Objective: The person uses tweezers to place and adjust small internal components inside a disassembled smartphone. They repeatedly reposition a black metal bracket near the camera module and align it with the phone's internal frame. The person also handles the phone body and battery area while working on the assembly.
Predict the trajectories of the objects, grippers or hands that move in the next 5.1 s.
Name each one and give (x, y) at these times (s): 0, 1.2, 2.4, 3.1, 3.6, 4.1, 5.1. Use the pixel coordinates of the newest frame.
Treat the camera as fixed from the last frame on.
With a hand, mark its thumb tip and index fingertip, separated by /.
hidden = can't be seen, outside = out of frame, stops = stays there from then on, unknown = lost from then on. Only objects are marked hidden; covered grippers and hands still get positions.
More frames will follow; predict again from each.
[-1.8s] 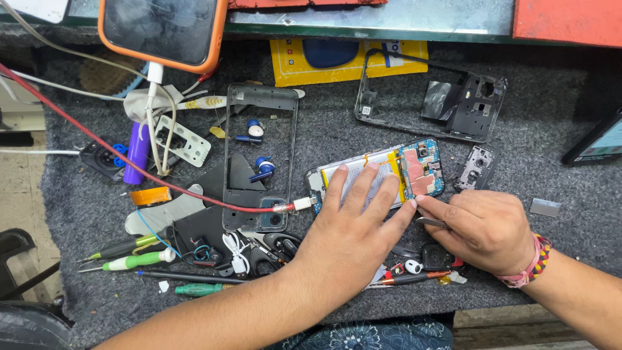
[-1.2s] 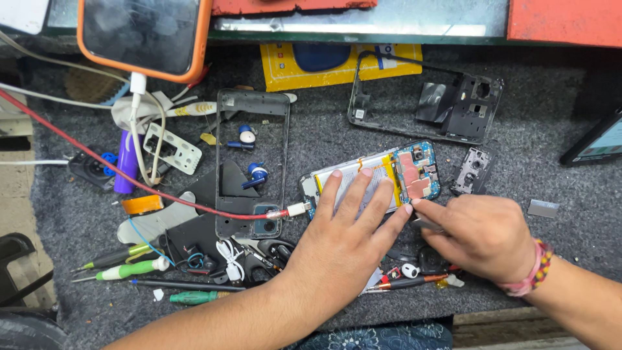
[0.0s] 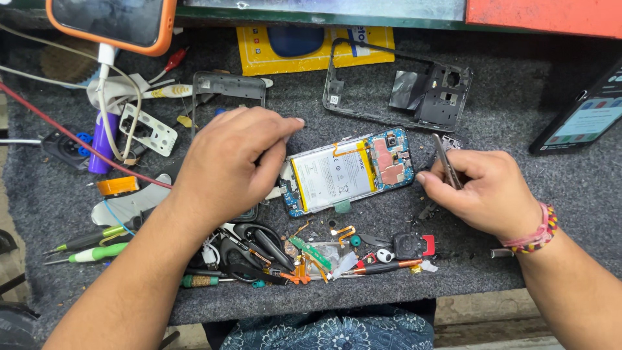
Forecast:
metal tweezers: (446, 163) (437, 159) (462, 168) (481, 140) (474, 135) (481, 131) (497, 152)
blue and white earbud: (240, 160) (240, 160) (240, 160) (240, 160) (242, 154) (267, 258) hidden
left hand: (281, 142)/(295, 127) (268, 134)/(280, 117) (270, 134)/(280, 118) (342, 280)/(358, 260) (259, 201)/(256, 174) (240, 268)/(240, 233) outside
right hand: (425, 183)/(438, 185) (417, 180)/(430, 183) (437, 184)/(444, 178) (469, 153)/(483, 144) (465, 150)/(480, 141) (472, 148)/(486, 139) (589, 113)/outside

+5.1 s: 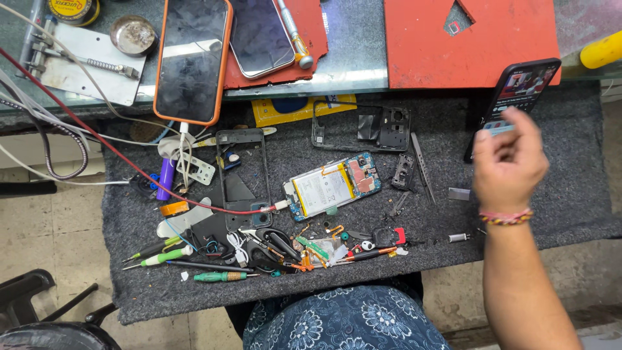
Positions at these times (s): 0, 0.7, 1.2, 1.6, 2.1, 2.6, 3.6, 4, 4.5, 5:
black phone midframe with camera cutouts: (362, 126) (362, 126) (362, 126) (362, 126) (362, 126) (362, 126) (364, 123) (368, 122) (352, 180) (356, 184)
left hand: (278, 304)/(274, 296) (314, 273)/(307, 268) (313, 263)/(308, 260) (364, 270)/(354, 236) (362, 266)/(347, 233) (356, 261)/(350, 236) (350, 257)/(349, 241) (349, 255)/(349, 237) (338, 247)/(336, 229) (340, 226)/(325, 180)
right hand: (477, 132)/(502, 118) (475, 156)/(497, 143) (469, 172)/(492, 152) (409, 205)/(421, 189) (427, 187)/(443, 178) (426, 184)/(442, 177) (383, 154)/(382, 138) (384, 153)/(384, 146) (382, 204)/(381, 190) (423, 194)/(435, 177)

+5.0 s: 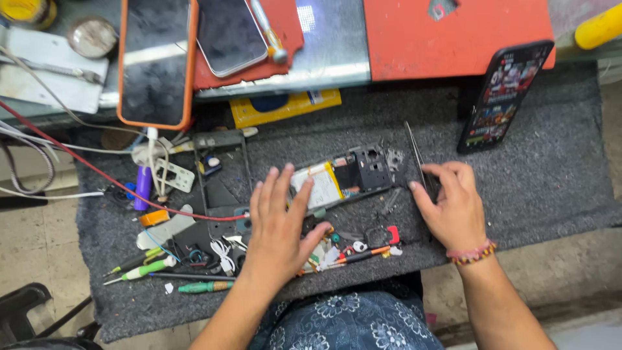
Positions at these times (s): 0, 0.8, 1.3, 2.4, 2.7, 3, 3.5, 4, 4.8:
metal tweezers: (416, 156) (416, 156) (416, 156) (416, 156) (416, 156) (416, 156) (416, 156) (408, 164) (432, 155)
black phone midframe with camera cutouts: (342, 178) (342, 178) (342, 178) (342, 178) (342, 178) (342, 178) (342, 178) (342, 178) (330, 191)
left hand: (327, 228)/(308, 181) (310, 225)/(292, 181) (307, 224)/(290, 182) (321, 226)/(311, 172) (317, 221)/(307, 170) (320, 224)/(308, 170) (321, 218)/(309, 169) (323, 215)/(309, 168) (313, 233)/(307, 175)
right hand: (414, 189)/(426, 172) (423, 183)/(438, 159) (504, 134)/(502, 133) (503, 131)/(505, 129) (492, 136)/(504, 123) (491, 140)/(507, 125) (403, 177)/(409, 168) (401, 167)/(412, 162) (427, 149)/(432, 149)

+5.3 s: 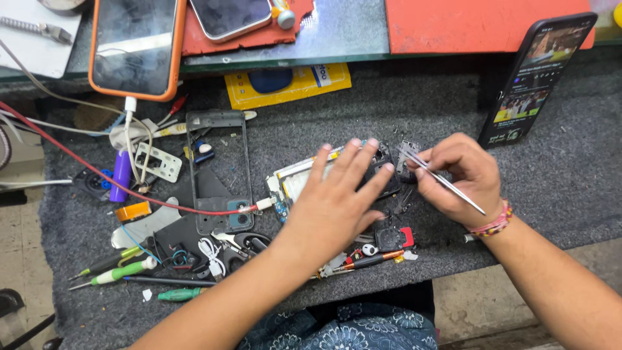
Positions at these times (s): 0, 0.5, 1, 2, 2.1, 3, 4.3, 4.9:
metal tweezers: (443, 182) (428, 181) (423, 179) (429, 172) (429, 171) (433, 168) (426, 168) (430, 175)
left hand: (380, 220)/(387, 167) (378, 206)/(388, 168) (374, 205)/(387, 171) (374, 205)/(388, 170) (375, 207)/(387, 170) (374, 207)/(387, 172) (372, 206)/(384, 171) (369, 204)/(382, 170)
right hand: (418, 172)/(433, 168) (403, 169)/(421, 174) (401, 167)/(415, 171) (406, 160)/(421, 169) (406, 160)/(421, 169) (408, 161)/(426, 164) (402, 160)/(418, 166) (403, 151)/(403, 143)

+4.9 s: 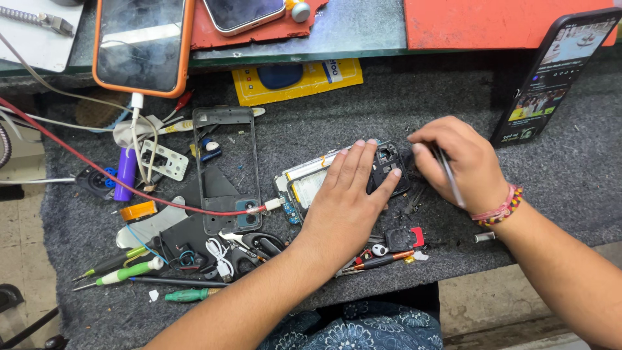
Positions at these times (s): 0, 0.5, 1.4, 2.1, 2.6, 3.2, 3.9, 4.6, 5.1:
metal tweezers: (448, 175) (389, 163) (474, 155) (450, 164) (439, 159) (436, 159) (435, 161) (429, 164) (430, 167)
left hand: (382, 203)/(396, 168) (376, 198)/(395, 171) (377, 200)/(396, 167) (387, 204)/(396, 165) (386, 209)/(376, 185) (386, 210)/(375, 188) (386, 210)/(374, 189) stops
right hand: (418, 149)/(418, 141) (404, 151)/(406, 149) (429, 136)/(429, 140) (407, 163)/(420, 160) (399, 158)/(411, 156) (397, 159)/(409, 157) (396, 158)/(411, 158) (391, 163)/(400, 162) (391, 158)/(405, 159)

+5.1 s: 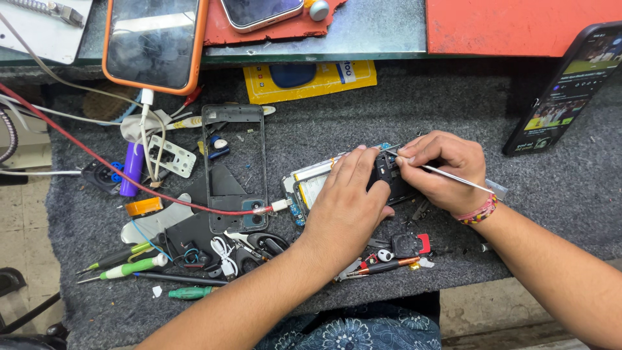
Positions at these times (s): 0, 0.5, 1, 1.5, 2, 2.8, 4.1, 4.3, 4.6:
metal tweezers: (440, 172) (436, 153) (420, 146) (409, 141) (449, 175) (434, 176) (402, 192) (398, 191) (391, 196)
black phone midframe with camera cutouts: (359, 188) (347, 179) (353, 190) (358, 190) (352, 191) (353, 196) stops
right hand: (400, 162)/(415, 163) (413, 153)/(422, 155) unknown

